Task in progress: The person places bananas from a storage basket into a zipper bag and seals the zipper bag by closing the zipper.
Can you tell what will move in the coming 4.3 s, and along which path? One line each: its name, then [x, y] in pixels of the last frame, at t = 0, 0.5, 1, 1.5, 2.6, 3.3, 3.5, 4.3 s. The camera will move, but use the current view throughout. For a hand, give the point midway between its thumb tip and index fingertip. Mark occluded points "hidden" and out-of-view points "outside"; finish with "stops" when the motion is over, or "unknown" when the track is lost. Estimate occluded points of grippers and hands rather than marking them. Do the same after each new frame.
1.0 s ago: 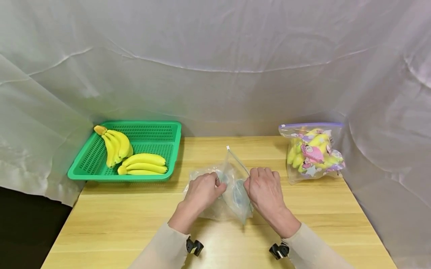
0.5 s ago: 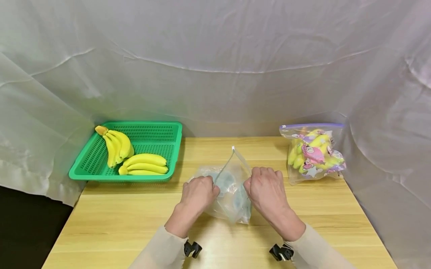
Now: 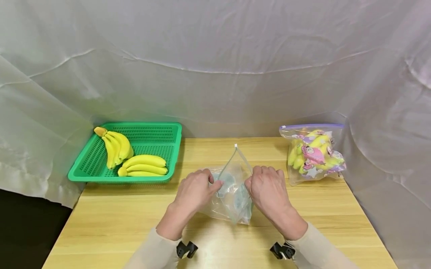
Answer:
bunch of yellow bananas: [144, 167] [144, 167] [146, 166] [153, 158] hidden [154, 158] [154, 156] [166, 147]
left hand: [217, 183] [162, 155] [157, 157] [160, 154] unknown

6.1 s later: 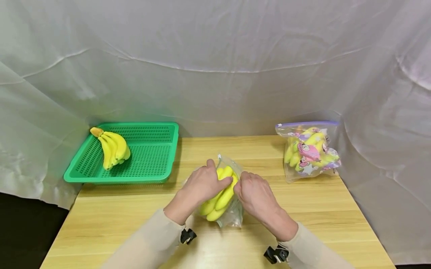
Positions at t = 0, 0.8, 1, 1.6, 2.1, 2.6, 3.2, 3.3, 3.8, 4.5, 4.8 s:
clear zipper bag: [226, 198] [222, 191] [225, 191] [226, 192] [224, 191] [228, 187] [227, 182] [227, 179] [227, 181] stops
bunch of yellow bananas: [218, 194] [228, 190] [232, 188] [234, 188] [237, 180] [235, 182] [237, 183] [235, 180] [236, 181] stops
left hand: [222, 175] [223, 168] [215, 173] [211, 189] [222, 172] [229, 160] [207, 177] [208, 173] [200, 179] [210, 165] [213, 148]
right hand: [244, 187] [244, 182] [249, 180] [253, 178] [258, 175] [263, 171] [259, 169] [259, 166] [256, 169] [252, 173] [252, 173]

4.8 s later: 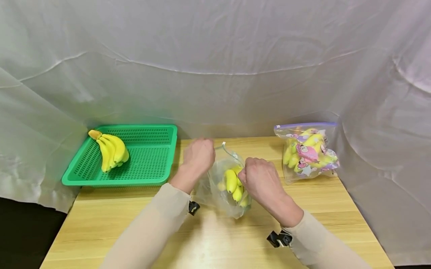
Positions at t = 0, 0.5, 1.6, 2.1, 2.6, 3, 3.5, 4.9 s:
left hand: [211, 149] [215, 159] [209, 177] [203, 180] [206, 176] [205, 176] [200, 165] [122, 151]

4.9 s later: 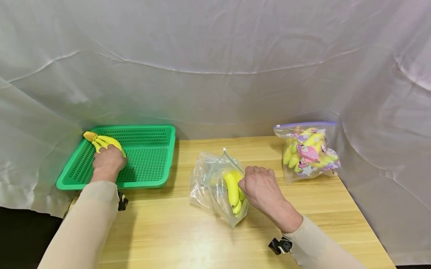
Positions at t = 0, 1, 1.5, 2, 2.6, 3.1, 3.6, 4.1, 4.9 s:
bunch of yellow bananas: [108, 147] [133, 154] [134, 158] [135, 161] [136, 160] [131, 156] [142, 147] [167, 159] [213, 201]
left hand: [118, 153] [130, 163] unknown

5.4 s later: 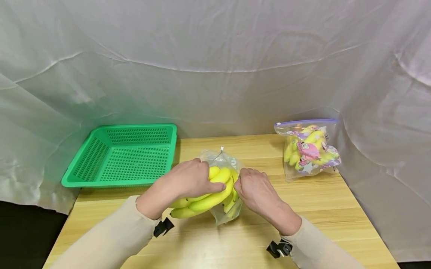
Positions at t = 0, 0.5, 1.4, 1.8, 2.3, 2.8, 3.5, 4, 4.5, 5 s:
clear zipper bag: [223, 187] [221, 187] [222, 184] [221, 185] [222, 185] [223, 184] [224, 183] [226, 178] [227, 179] [227, 176]
bunch of yellow bananas: [231, 202] [231, 202] [231, 202] hidden hidden hidden hidden [219, 195] [223, 197] [225, 197]
bunch of yellow bananas: [205, 194] [212, 189] [220, 183] [221, 184] [222, 185] [227, 181] [231, 180] [235, 175] [236, 176] [232, 172]
left hand: [215, 185] [220, 164] [227, 160] [218, 164] [225, 171] [218, 158] [215, 161] [226, 147] [220, 156] [217, 145]
right hand: [244, 184] [242, 184] [247, 181] [249, 180] [249, 181] [255, 177] [258, 175] [263, 165] [262, 161] [256, 151]

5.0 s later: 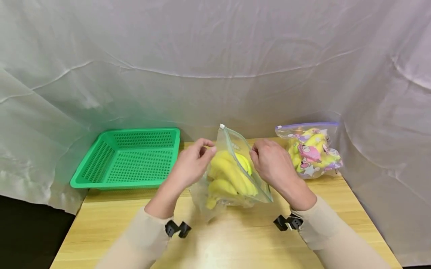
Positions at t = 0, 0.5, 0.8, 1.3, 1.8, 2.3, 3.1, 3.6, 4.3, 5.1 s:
clear zipper bag: [228, 176] [227, 177] [221, 174] [222, 169] [226, 174] [227, 183] stops
bunch of yellow bananas: [221, 191] [221, 191] [219, 191] [229, 193] [237, 189] hidden hidden hidden hidden hidden
bunch of yellow bananas: [232, 173] [231, 174] [222, 168] [216, 176] [214, 185] [217, 185] [215, 186] [215, 186] [215, 185] [214, 189]
left hand: [217, 146] [216, 139] [207, 140] [186, 140] [183, 153] [191, 176] [192, 174] [193, 177] [189, 171] [187, 168]
right hand: [256, 152] [251, 155] [256, 167] [267, 151] [268, 151] [261, 173] [258, 171] [259, 166] [255, 162] [216, 164]

